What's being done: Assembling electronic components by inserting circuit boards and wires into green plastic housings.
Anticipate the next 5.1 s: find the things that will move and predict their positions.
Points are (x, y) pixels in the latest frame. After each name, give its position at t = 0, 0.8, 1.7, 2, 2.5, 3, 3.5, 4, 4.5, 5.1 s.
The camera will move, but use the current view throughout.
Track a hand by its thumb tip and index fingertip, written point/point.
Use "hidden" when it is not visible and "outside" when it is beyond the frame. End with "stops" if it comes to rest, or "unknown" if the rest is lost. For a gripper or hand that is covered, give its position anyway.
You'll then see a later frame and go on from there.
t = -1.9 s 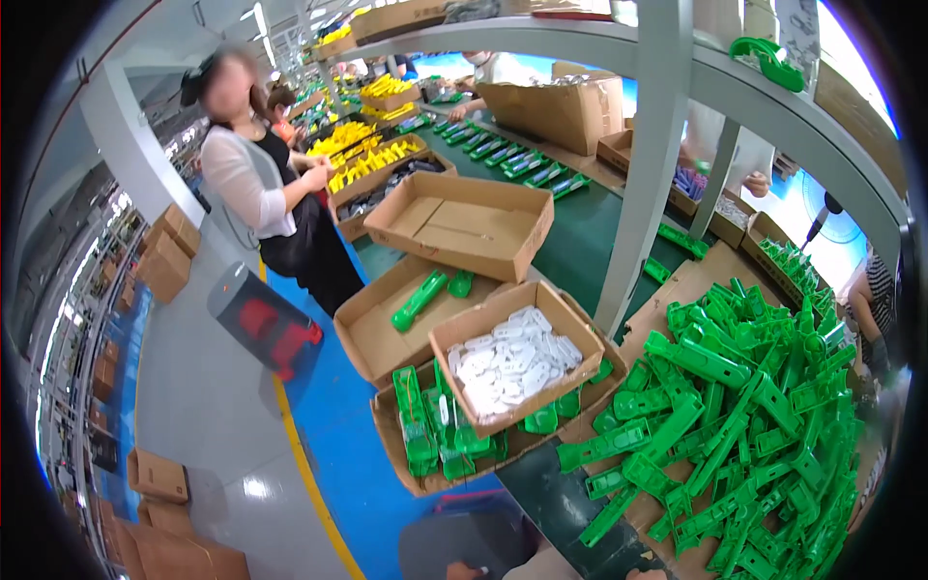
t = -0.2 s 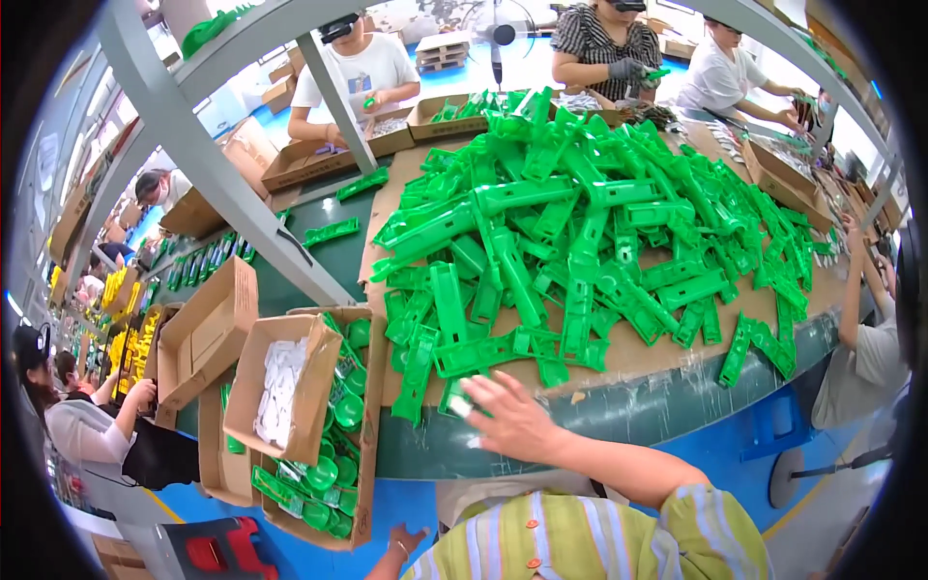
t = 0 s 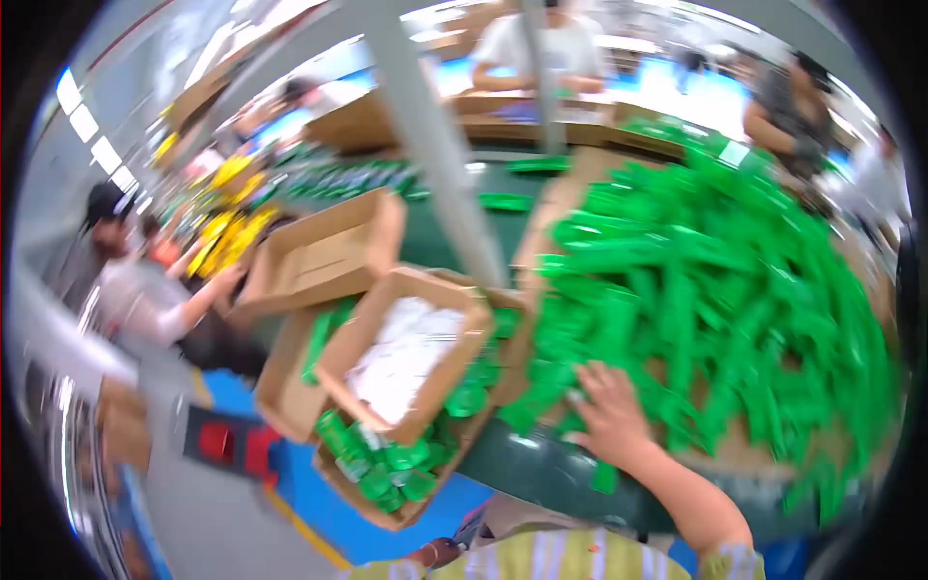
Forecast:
small cardboard box of white plastic parts: (403, 355) (403, 355) (403, 355) (398, 349) (377, 345) (419, 366) (658, 428) (706, 472) stops
heap of green plastic housings: (696, 304) (694, 266) (707, 278) (722, 284) (729, 277) (720, 262) (736, 283) stops
left hand: (459, 549)/(452, 534) (509, 494)/(505, 489) (410, 472)/(373, 444) (396, 425)/(380, 408) (352, 426)/(349, 424) (375, 472)/(376, 473) (601, 471)/(605, 470) (711, 432)/(732, 410) (741, 481)/(761, 457) (739, 477)/(755, 477)
right hand: (576, 441)/(574, 398) (678, 377)/(651, 327) (573, 400)/(544, 349) (596, 366)/(590, 335) (668, 328)/(654, 294) (681, 294)/(655, 263) (717, 278)/(712, 266) (719, 417)/(734, 372) (776, 456)/(748, 409) (766, 469)/(745, 429)

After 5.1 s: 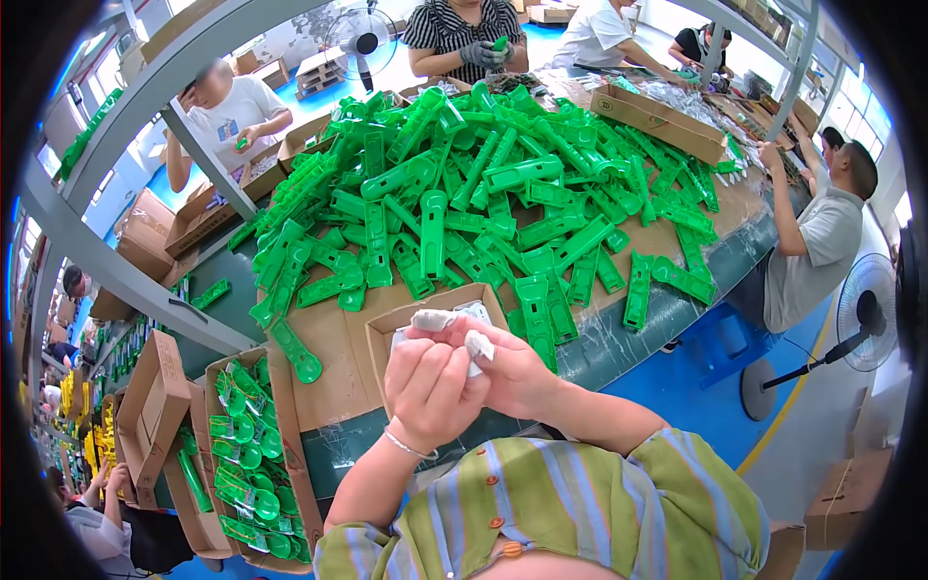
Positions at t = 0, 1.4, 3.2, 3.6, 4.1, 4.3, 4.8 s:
bundle of wired circuit board strips: hidden hidden (637, 81) (637, 81) (625, 84) (613, 84) (609, 89)
left hand: (467, 360)/(469, 351) (458, 351)/(460, 332) outside outside outside outside outside
right hand: (472, 338)/(426, 322) (614, 274)/(639, 260) (677, 150)/(675, 154) (669, 111)/(672, 113) (626, 86)/(630, 87) (619, 85)/(624, 88) (618, 97)/(626, 99)

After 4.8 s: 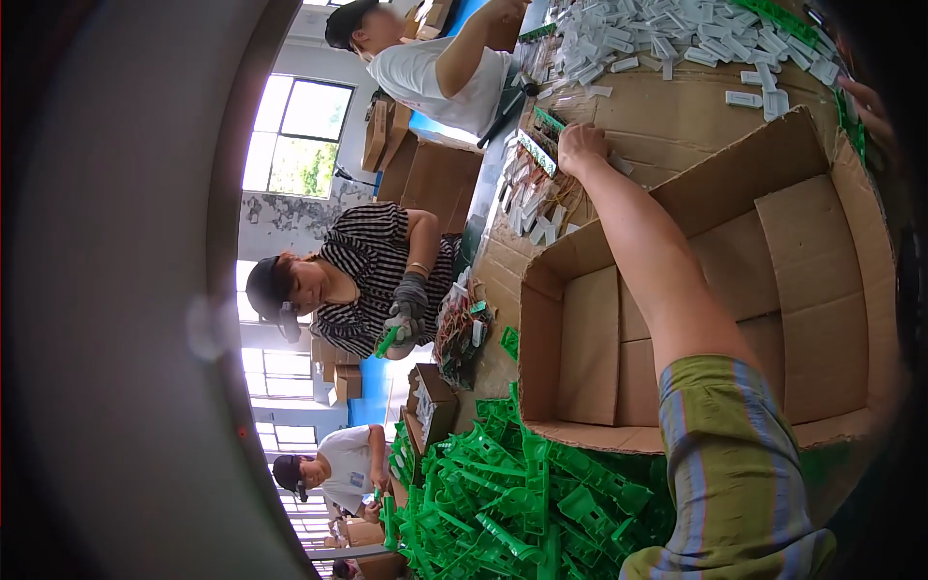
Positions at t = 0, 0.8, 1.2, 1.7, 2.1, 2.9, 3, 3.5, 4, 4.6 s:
bundle of wired circuit board strips: (541, 152) (482, 90) (507, 546) outside outside outside outside outside outside outside
right hand: (565, 148)/(575, 127) (468, 133)/(491, 106) outside/(533, 572) outside outside outside outside outside outside outside

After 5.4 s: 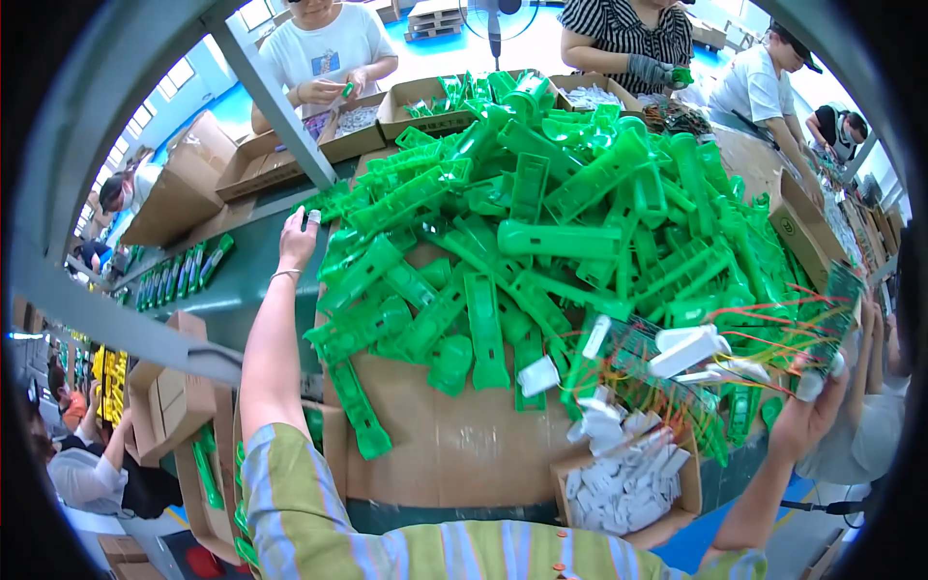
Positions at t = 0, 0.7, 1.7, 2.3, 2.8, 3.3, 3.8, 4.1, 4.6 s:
circuit board strip with wires and white tabs: (790, 333) (703, 330) (501, 528) (472, 568) outside (439, 495) (445, 489) (450, 515) (453, 519)
green plastic housing: (326, 200) (399, 221) hidden hidden hidden hidden hidden hidden hidden
left hand: (312, 214)/(298, 207) (378, 220)/(382, 221) (391, 434)/(388, 407) (438, 574)/(438, 571) outside (411, 484)/(409, 477) (429, 492)/(424, 473) (420, 513)/(422, 511) (433, 520)/(436, 512)
right hand: (806, 377)/(822, 348) (720, 368)/(726, 348) (595, 515)/(586, 523) (532, 558)/(515, 556) outside (467, 494)/(465, 489) (466, 490)/(462, 480) (486, 512)/(471, 495) (487, 514)/(475, 510)

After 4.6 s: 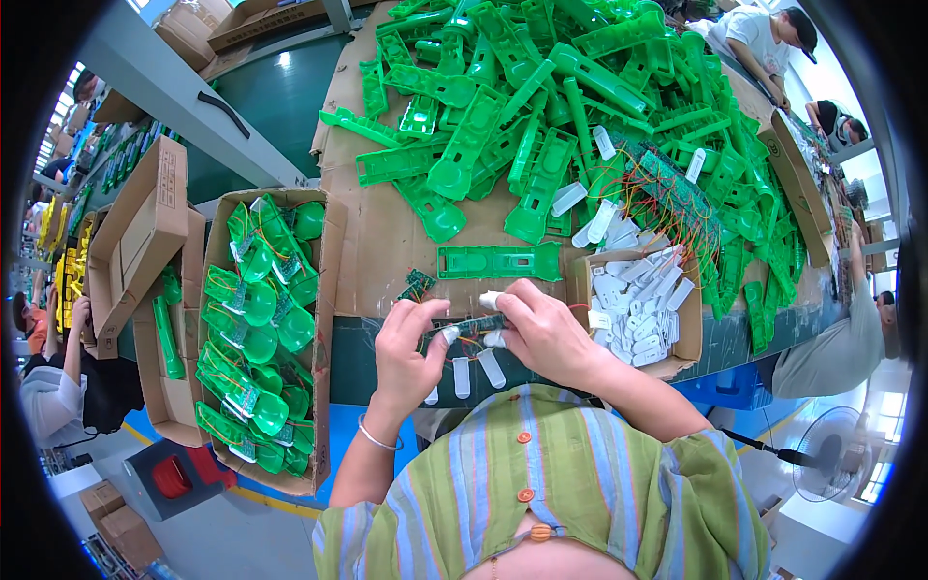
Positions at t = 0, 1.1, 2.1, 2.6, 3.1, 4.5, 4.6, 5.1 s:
circuit board strip with wires and white tabs: (468, 326) (435, 302) (471, 338) stops
circuit board strip with wires and white tabs: hidden hidden (657, 175) (701, 181) (575, 276) (555, 278) (545, 293) (523, 232)
left hand: (442, 331)/(449, 316) (408, 312)/(413, 298) (398, 291)/(398, 273) (380, 289)/(384, 267) (509, 234)/(517, 196) (534, 301)/(582, 263) (503, 286)/(540, 249) (429, 258)/(463, 228)
right hand: (505, 322)/(496, 310) (462, 304)/(447, 278) (692, 205)/(694, 193) (751, 208)/(759, 206) (657, 264)/(674, 267) (578, 300)/(574, 273) (574, 301)/(572, 275) (595, 377)/(586, 374)

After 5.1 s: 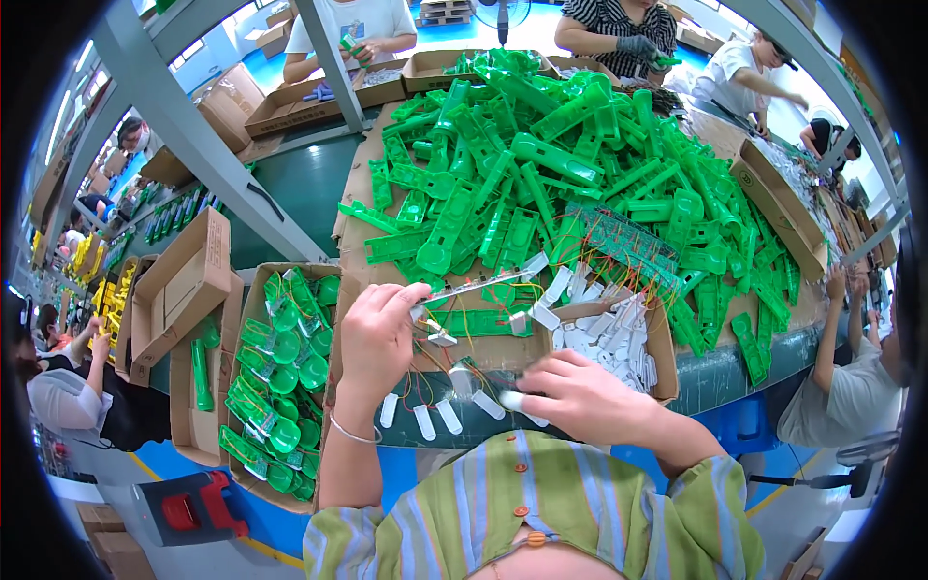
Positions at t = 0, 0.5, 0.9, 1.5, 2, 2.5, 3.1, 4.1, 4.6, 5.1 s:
circuit board strip with wires and white tabs: (471, 290) (455, 348) (438, 361) (424, 347) (438, 340) (445, 341) (444, 344) (461, 364) stops
circuit board strip with wires and white tabs: hidden hidden hidden hidden hidden hidden hidden (615, 254) (565, 239) (498, 318)
left hand: (404, 312)/(425, 289) (422, 374)/(431, 328) (409, 383)/(420, 360) (409, 352)/(406, 336) (428, 350)/(429, 332) (428, 352)/(428, 339) (422, 351)/(426, 341) (439, 359)/(440, 335) (435, 327)/(423, 302) (468, 336)/(479, 309)
right hand: (545, 404)/(529, 398) (497, 347)/(487, 328) (489, 368)/(475, 361) (461, 354)/(453, 344) (457, 349)/(450, 324) (468, 350)/(470, 340) (476, 352)/(466, 338) (642, 273)/(646, 259) (613, 248)/(612, 230) (538, 328)/(537, 318)

